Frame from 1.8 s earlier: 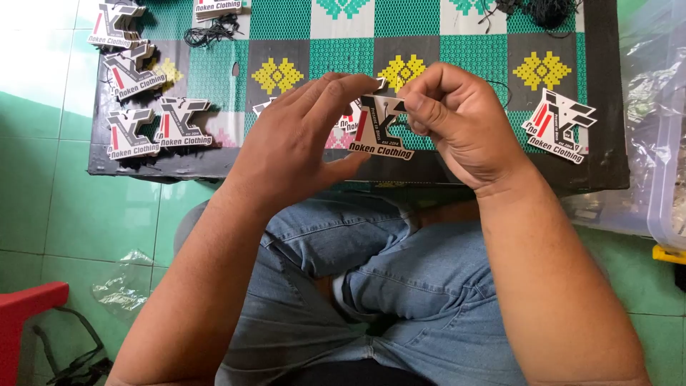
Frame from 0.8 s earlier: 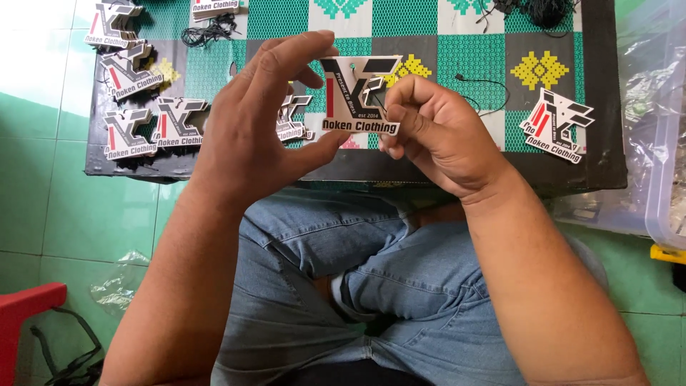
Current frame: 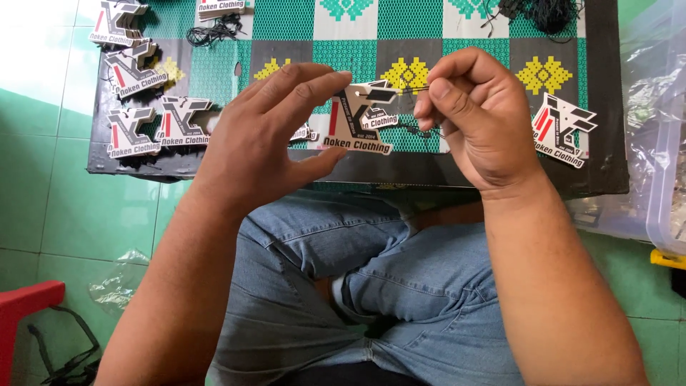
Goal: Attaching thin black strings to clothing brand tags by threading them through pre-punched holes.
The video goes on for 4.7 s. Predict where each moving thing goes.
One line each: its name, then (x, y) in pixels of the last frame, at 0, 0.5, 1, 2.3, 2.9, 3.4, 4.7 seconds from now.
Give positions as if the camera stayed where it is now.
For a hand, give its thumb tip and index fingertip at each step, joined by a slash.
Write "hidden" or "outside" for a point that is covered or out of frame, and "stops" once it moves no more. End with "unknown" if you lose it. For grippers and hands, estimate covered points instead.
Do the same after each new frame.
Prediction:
Noken Clothing logo tag: (358, 119) (360, 114) (302, 122) (285, 122) (278, 133) (296, 140) (274, 138)
thin black string: (397, 91) (368, 93) hidden hidden (284, 115) (294, 121) hidden
left hand: (344, 147)/(343, 77) (349, 149)/(323, 73) (305, 156)/(284, 99) (278, 154)/(258, 94) (267, 173)/(252, 96) (285, 178)/(267, 99) (260, 133)/(258, 121)
right hand: (437, 84)/(432, 76) (387, 110)/(385, 100) (314, 154)/(313, 162) (321, 120)/(305, 84) (323, 133)/(291, 113) (313, 132)/(304, 137) (291, 165)/(286, 166)

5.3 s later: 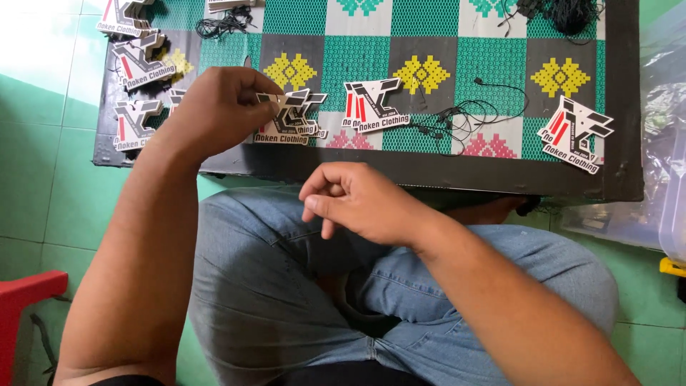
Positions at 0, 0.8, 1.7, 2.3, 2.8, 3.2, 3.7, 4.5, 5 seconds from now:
Noken Clothing logo tag: (283, 119) (296, 118) (302, 127) (309, 125) (307, 126) (304, 123) (289, 113) (282, 113) (282, 113)
Noken Clothing logo tag: (302, 114) (302, 114) (300, 124) (299, 129) (297, 126) (295, 124) (283, 114) stops
thin black string: (512, 90) (512, 90) (512, 90) (512, 90) (512, 90) (512, 90) (495, 84) (502, 72) (459, 57)
left hand: (277, 106)/(281, 98) (296, 145)/(298, 80) (285, 163)/(288, 93) (288, 160)/(297, 97) (287, 153)/(295, 98) (289, 148)/(296, 101) (283, 139)/(291, 84) (409, 111)/(407, 65) (461, 112)/(449, 64)
right hand: (307, 200)/(307, 205) (338, 178)/(330, 147) (327, 174)/(326, 141) (313, 167)/(320, 130) (318, 152)/(320, 146) (331, 155)/(322, 136) (483, 99)/(488, 84) (512, 48)/(513, 53) (472, 45)/(487, 37)

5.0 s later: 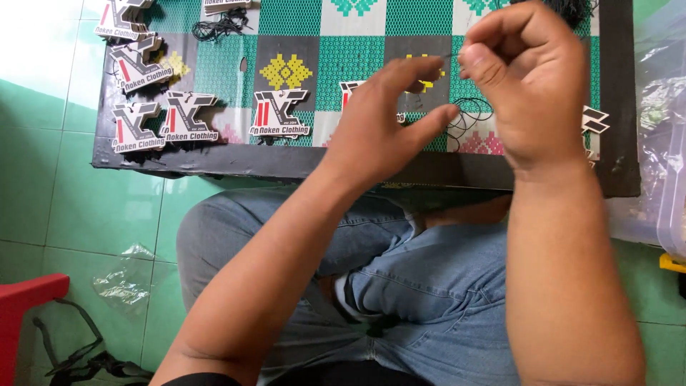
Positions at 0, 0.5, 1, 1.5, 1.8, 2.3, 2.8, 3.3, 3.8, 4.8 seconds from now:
Noken Clothing logo tag: (366, 105) (366, 105) (366, 105) (372, 103) (373, 105) (377, 110) (378, 113) (387, 118) (397, 128) (382, 105)
thin black string: (448, 57) (444, 72) (389, 103) hidden hidden hidden (403, 98) (407, 100) (413, 99) (396, 87)
left hand: (453, 111)/(440, 64) (391, 105)/(397, 95) (383, 102)/(380, 105) (370, 140)/(352, 83) (366, 137)/(350, 90) (366, 136)/(358, 85) (365, 139)/(361, 87) (373, 143)/(371, 87) (380, 149)/(375, 91) (361, 136)/(344, 69)
right hand: (462, 45)/(477, 37) (495, 40)/(508, 24) (389, 115)/(382, 99) (407, 98)/(411, 111) (405, 99)/(410, 116) (404, 98)/(408, 111) (404, 99)/(409, 113) (395, 102)/(413, 104) (405, 97)/(389, 94) (411, 93)/(413, 100)

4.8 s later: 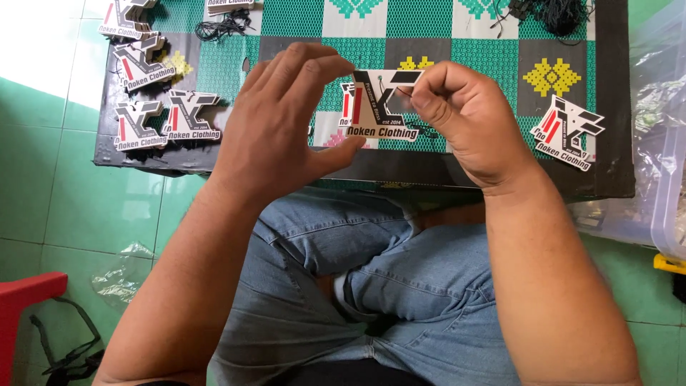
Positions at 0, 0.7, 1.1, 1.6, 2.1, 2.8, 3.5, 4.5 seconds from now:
Noken Clothing logo tag: (384, 105) (355, 79) (345, 97) (346, 151) (339, 102) (310, 139) (274, 108) (271, 116)
thin black string: (398, 88) (371, 74) (373, 87) (372, 110) hidden hidden hidden hidden
left hand: (362, 136)/(347, 69) (336, 117)/(309, 42) (327, 123)/(305, 61) (329, 172)/(304, 112) (326, 135)/(288, 86) (311, 149)/(314, 151) (259, 114)/(245, 90) (349, 128)/(335, 93)
right hand: (412, 94)/(413, 100) (399, 106)/(392, 104) (407, 100)/(407, 98) (407, 95)/(409, 93) (343, 143)/(346, 144) (311, 170)/(314, 158) (396, 101)/(389, 93) (418, 119)/(419, 121)

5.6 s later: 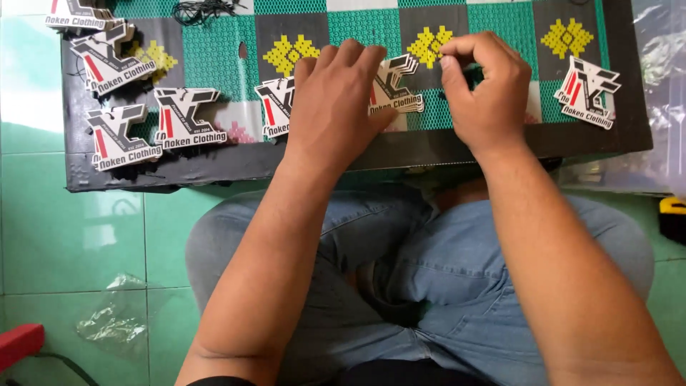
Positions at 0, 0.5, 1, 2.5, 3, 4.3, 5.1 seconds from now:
Noken Clothing logo tag: (392, 86) (406, 77) (397, 57) (417, 75) (413, 80) (409, 74) (402, 61)
thin black string: (439, 58) (438, 47) (434, 49) (416, 82) (419, 78) (416, 78) (429, 65)
left hand: (394, 115)/(381, 60) (404, 105)/(402, 49) (401, 90)/(389, 48) (398, 84)/(407, 71) (404, 82)/(406, 74) (402, 82)/(393, 83) (389, 73)/(369, 83)
right hand: (450, 58)/(446, 54) (447, 45)/(452, 48) (449, 44)/(451, 48) (416, 79)/(425, 89) (421, 73)/(430, 75) (423, 82)/(417, 73) (448, 60)/(444, 65)

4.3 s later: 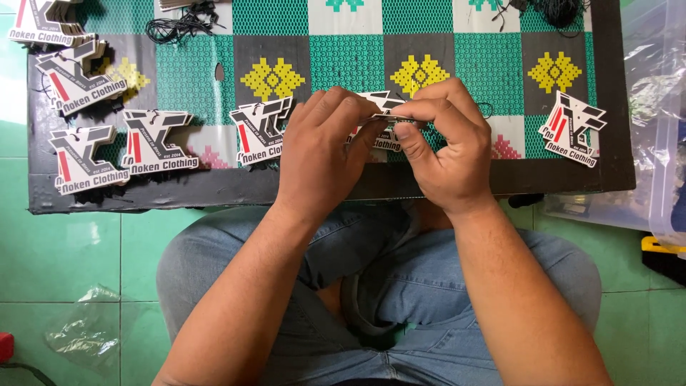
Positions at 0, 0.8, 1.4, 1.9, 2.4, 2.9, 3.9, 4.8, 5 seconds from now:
Noken Clothing logo tag: (386, 118) (379, 106) (380, 111) (374, 109) (382, 107) (381, 116) (425, 130) (375, 151) (300, 151)
thin black string: (394, 118) (408, 105) (392, 111) (388, 112) (409, 99) (414, 105) (425, 106) hidden hidden
left hand: (382, 119)/(372, 119) (366, 112)/(347, 120) (364, 119)/(353, 123) (360, 115)/(341, 123) (368, 113)/(356, 113) (373, 122)/(368, 120) (406, 139)/(390, 103) (357, 139)/(369, 118) (291, 136)/(291, 118)
right hand: (401, 124)/(397, 111) (427, 104)/(424, 106) (406, 119)/(396, 111) (402, 120)/(400, 120) (447, 98)/(437, 98) (449, 87)/(445, 89) (404, 151)/(405, 151) (384, 170)/(388, 175) (380, 176)/(380, 174)

